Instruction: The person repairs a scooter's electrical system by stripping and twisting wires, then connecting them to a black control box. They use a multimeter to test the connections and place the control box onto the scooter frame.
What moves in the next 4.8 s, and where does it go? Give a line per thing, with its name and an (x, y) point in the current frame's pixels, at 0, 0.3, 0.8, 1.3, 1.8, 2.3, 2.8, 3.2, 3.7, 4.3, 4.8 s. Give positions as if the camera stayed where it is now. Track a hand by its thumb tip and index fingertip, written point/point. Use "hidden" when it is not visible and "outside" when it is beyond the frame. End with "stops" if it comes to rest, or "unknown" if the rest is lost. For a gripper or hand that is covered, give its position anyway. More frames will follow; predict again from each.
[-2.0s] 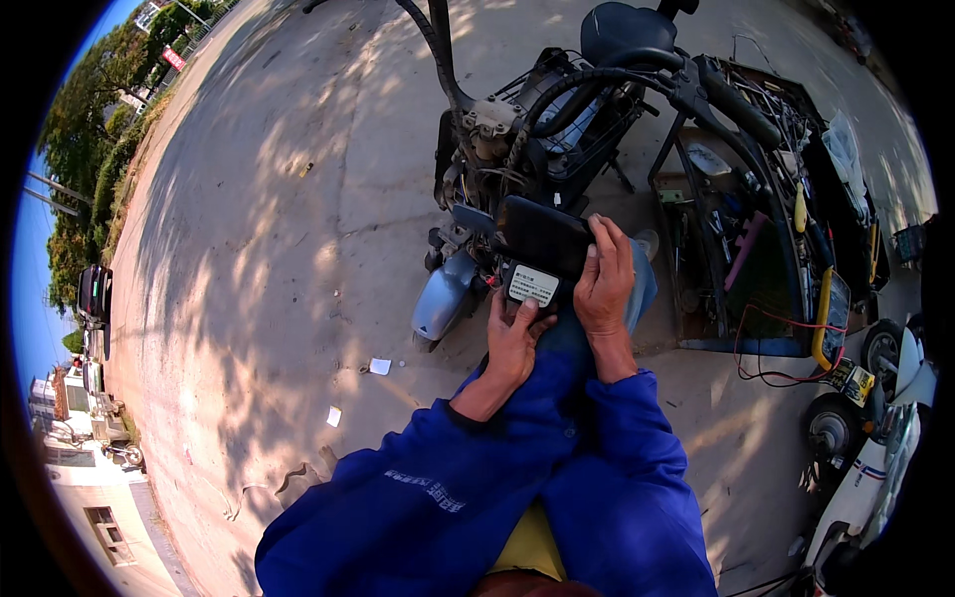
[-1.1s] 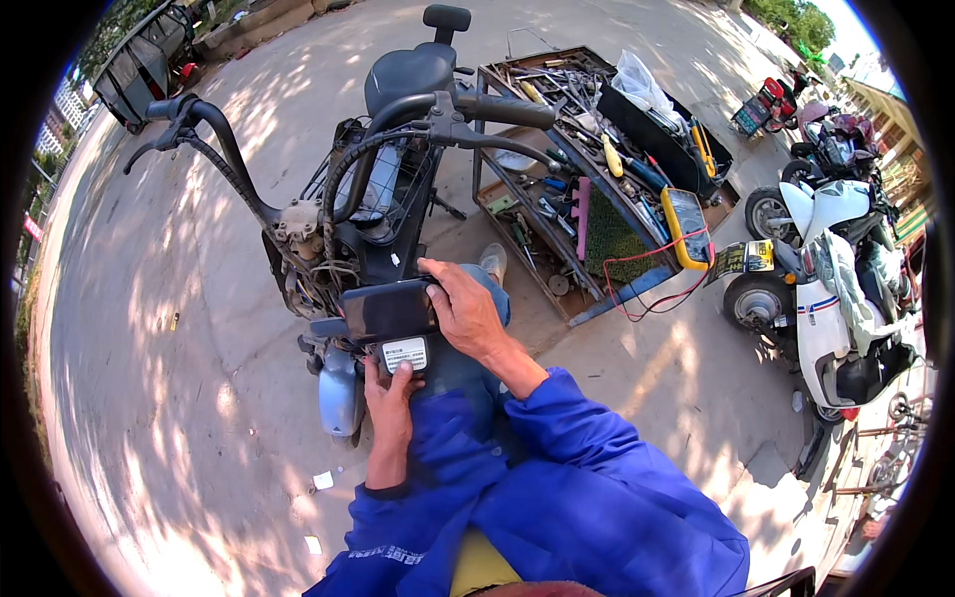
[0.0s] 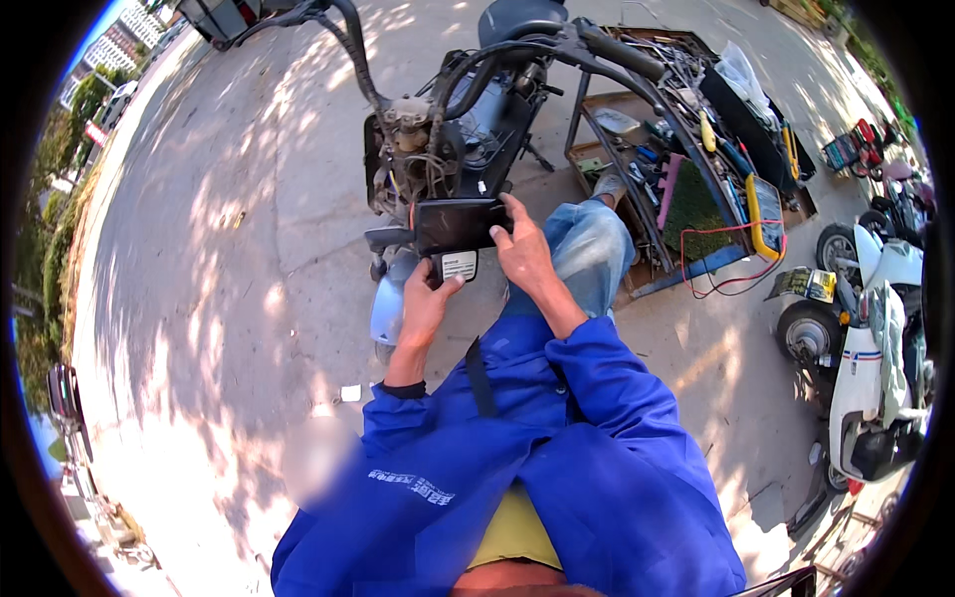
black scooter display unit with white label: (460, 230) (458, 236) (464, 250) (481, 252) (470, 269) (483, 221) (483, 221) hidden hidden hidden hidden
left hand: (456, 279)/(446, 265) (446, 282)/(429, 273) (446, 279)/(429, 259) (458, 288)/(441, 262) (456, 310)/(435, 275) (631, 269)/(620, 226) (707, 283)/(696, 314) (892, 318)/(870, 313) (860, 421)/(831, 449) unknown
right hand: (495, 230)/(504, 198) (517, 239)/(526, 214) (520, 265)/(521, 239) (533, 272)/(518, 266) (551, 268)/(528, 279) (645, 281)/(606, 285) (836, 255)/(798, 239) (799, 404)/(774, 402) (883, 469)/(877, 460) outside outside

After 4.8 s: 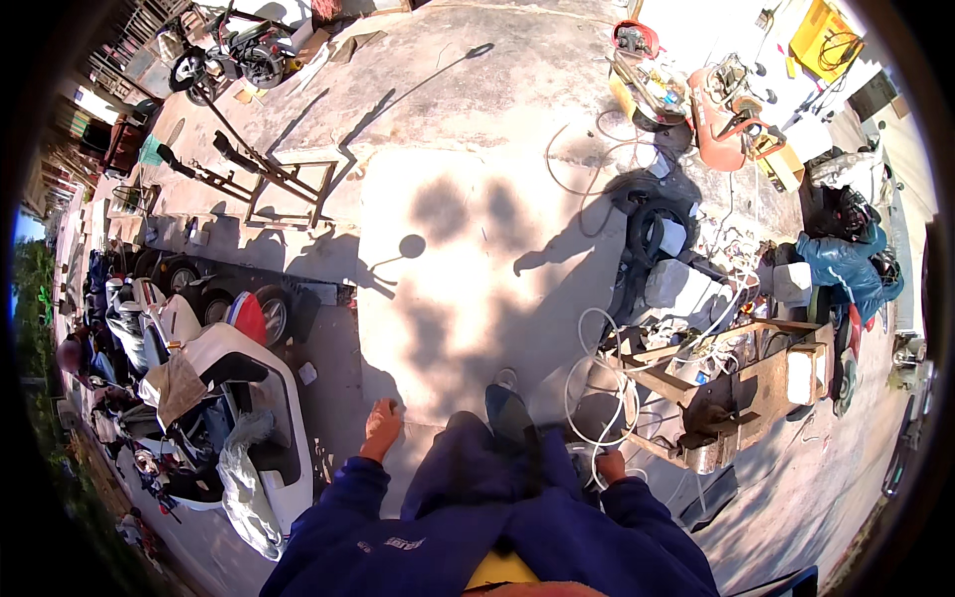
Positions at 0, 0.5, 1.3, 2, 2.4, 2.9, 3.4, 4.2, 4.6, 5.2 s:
left hand: (392, 413)/(392, 409) (385, 377)/(380, 382) (444, 46)/(444, 50) outside outside outside outside unknown
right hand: (594, 456)/(595, 456) (524, 124)/(517, 122) (628, 83)/(621, 87) outside outside outside outside outside outside outside

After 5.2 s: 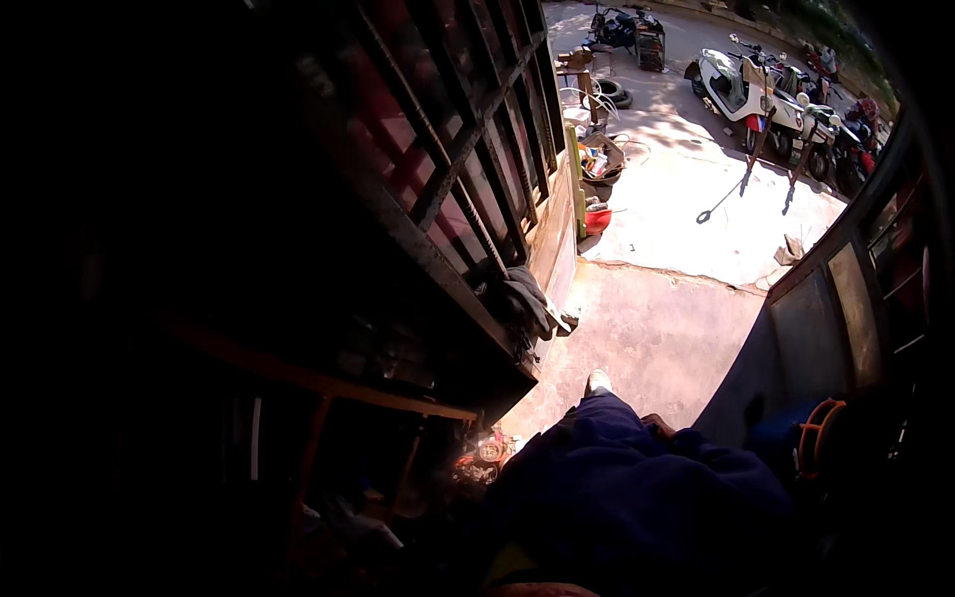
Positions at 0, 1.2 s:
left hand: (167, 442)/(153, 440) (663, 323)/(640, 301)
right hand: (639, 431)/(636, 433) (688, 299)/(657, 270)

